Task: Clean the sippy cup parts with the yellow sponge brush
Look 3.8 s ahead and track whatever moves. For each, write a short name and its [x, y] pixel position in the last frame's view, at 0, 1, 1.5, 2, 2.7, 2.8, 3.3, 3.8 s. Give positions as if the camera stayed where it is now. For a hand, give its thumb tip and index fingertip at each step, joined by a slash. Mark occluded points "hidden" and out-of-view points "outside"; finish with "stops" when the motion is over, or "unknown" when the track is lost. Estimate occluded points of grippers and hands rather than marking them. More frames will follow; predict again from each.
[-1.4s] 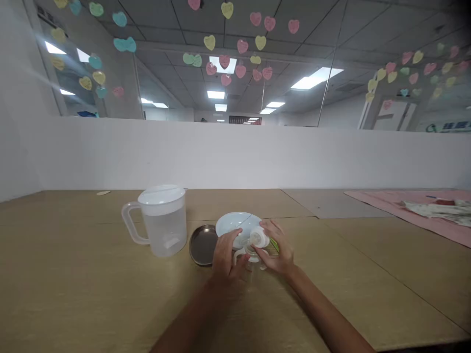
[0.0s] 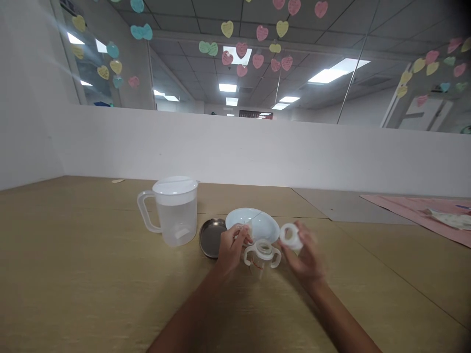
translucent plastic pitcher with white lid: [177, 211] [177, 209] hidden hidden [210, 202] [211, 198] [220, 206] [224, 210]
white screw collar ring: [290, 235] [259, 234] stops
left hand: [248, 227]/[251, 240] [207, 216]/[176, 209] unknown
right hand: [281, 245]/[295, 236] [268, 231]/[269, 230] [271, 231]/[272, 223] stops

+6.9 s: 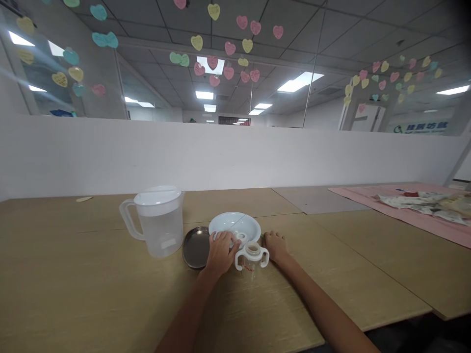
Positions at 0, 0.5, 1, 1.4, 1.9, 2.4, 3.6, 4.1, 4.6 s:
yellow sponge brush with green handle: [263, 240] [268, 223] [261, 212] [255, 224] [259, 226] [259, 221] [242, 227] [243, 233] [245, 232]
weighted straw with round top: [231, 241] [228, 238] [224, 229] [222, 229] [225, 228] [225, 228] [216, 225] [218, 225] [221, 226]
left hand: [238, 241]/[236, 244] [236, 240]/[234, 241] [231, 233]/[226, 225] [228, 229]/[216, 224] [227, 228]/[225, 227] [227, 229]/[230, 227] [218, 224]/[218, 221] [221, 224]/[222, 222] [222, 224]/[223, 222]
right hand: [265, 240]/[266, 240] [274, 234]/[272, 233] [261, 225]/[258, 232] [254, 236]/[258, 244] [256, 236]/[259, 247] [264, 227]/[264, 239] [260, 235]/[252, 229] [261, 236]/[256, 234] [263, 234]/[260, 236]

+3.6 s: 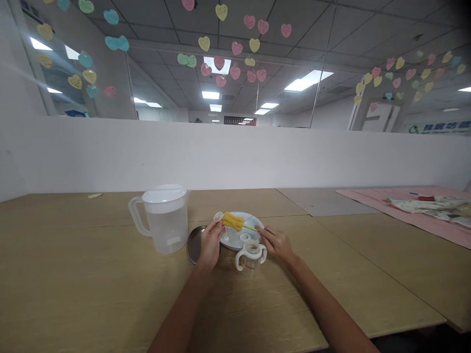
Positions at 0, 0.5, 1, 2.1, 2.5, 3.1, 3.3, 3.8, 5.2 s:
yellow sponge brush with green handle: [245, 227] [246, 232] [248, 231] [256, 221] [258, 221] [255, 227] [254, 229] [255, 229] [245, 230]
weighted straw with round top: [220, 224] [221, 224] [224, 225] [203, 228] [203, 236] [200, 243] stops
left hand: [222, 223]/[222, 220] [224, 223]/[225, 221] [225, 222]/[227, 220] [203, 219]/[202, 219] [204, 234]/[206, 235] [232, 236]/[232, 231] [235, 241]/[237, 240] [239, 244]/[241, 239] [239, 242]/[240, 239]
right hand: [263, 235]/[256, 229] [264, 236]/[259, 234] [267, 235]/[263, 236] [272, 229]/[270, 231] [276, 231]/[272, 228] [275, 232]/[267, 229] [274, 234]/[266, 232] [275, 233]/[268, 232] [263, 232]/[257, 230]

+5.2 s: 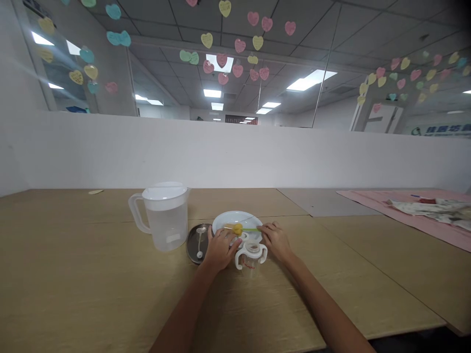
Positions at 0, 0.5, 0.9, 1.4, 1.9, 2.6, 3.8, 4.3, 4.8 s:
clear plastic dome cap: [231, 231] [233, 230] [232, 224] [233, 223] [233, 225] [235, 223] [233, 223] [234, 220] [231, 225]
left hand: [239, 241]/[240, 238] [238, 239]/[240, 231] [224, 224]/[225, 217] [235, 229]/[231, 218] stops

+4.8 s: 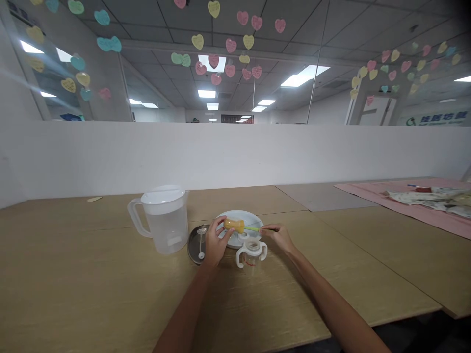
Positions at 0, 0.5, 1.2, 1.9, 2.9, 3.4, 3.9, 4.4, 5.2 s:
yellow sponge brush with green handle: [246, 227] [247, 225] [246, 228] [259, 212] [253, 215] [254, 216] [247, 222] [254, 214] [247, 222]
clear plastic dome cap: [230, 225] [231, 222] [230, 224] [207, 231] [207, 227] stops
clear silicone nipple spout: hidden hidden hidden hidden hidden [226, 233] [222, 223] stops
left hand: [232, 230]/[226, 219] [232, 228]/[226, 218] [232, 229]/[226, 218] [208, 234]/[205, 221] [234, 236]/[232, 238] [234, 234]/[233, 235] [223, 225]/[222, 221] stops
right hand: [260, 232]/[259, 230] [263, 228]/[261, 228] [259, 231]/[258, 229] [269, 221]/[266, 221] [268, 223]/[263, 223] [267, 223]/[264, 225] [262, 228]/[260, 229] [265, 226]/[263, 225] [264, 229]/[261, 230]

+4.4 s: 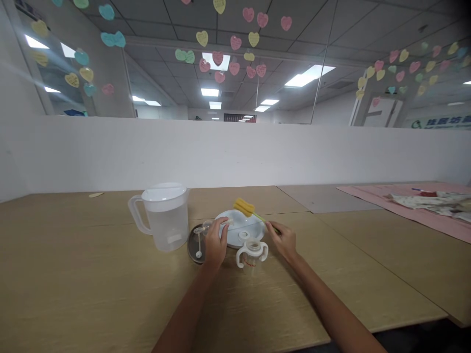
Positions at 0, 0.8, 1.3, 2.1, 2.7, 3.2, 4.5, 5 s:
yellow sponge brush with green handle: [255, 214] [248, 222] [255, 217] [249, 223] [250, 220] [257, 213] [256, 215] [248, 225]

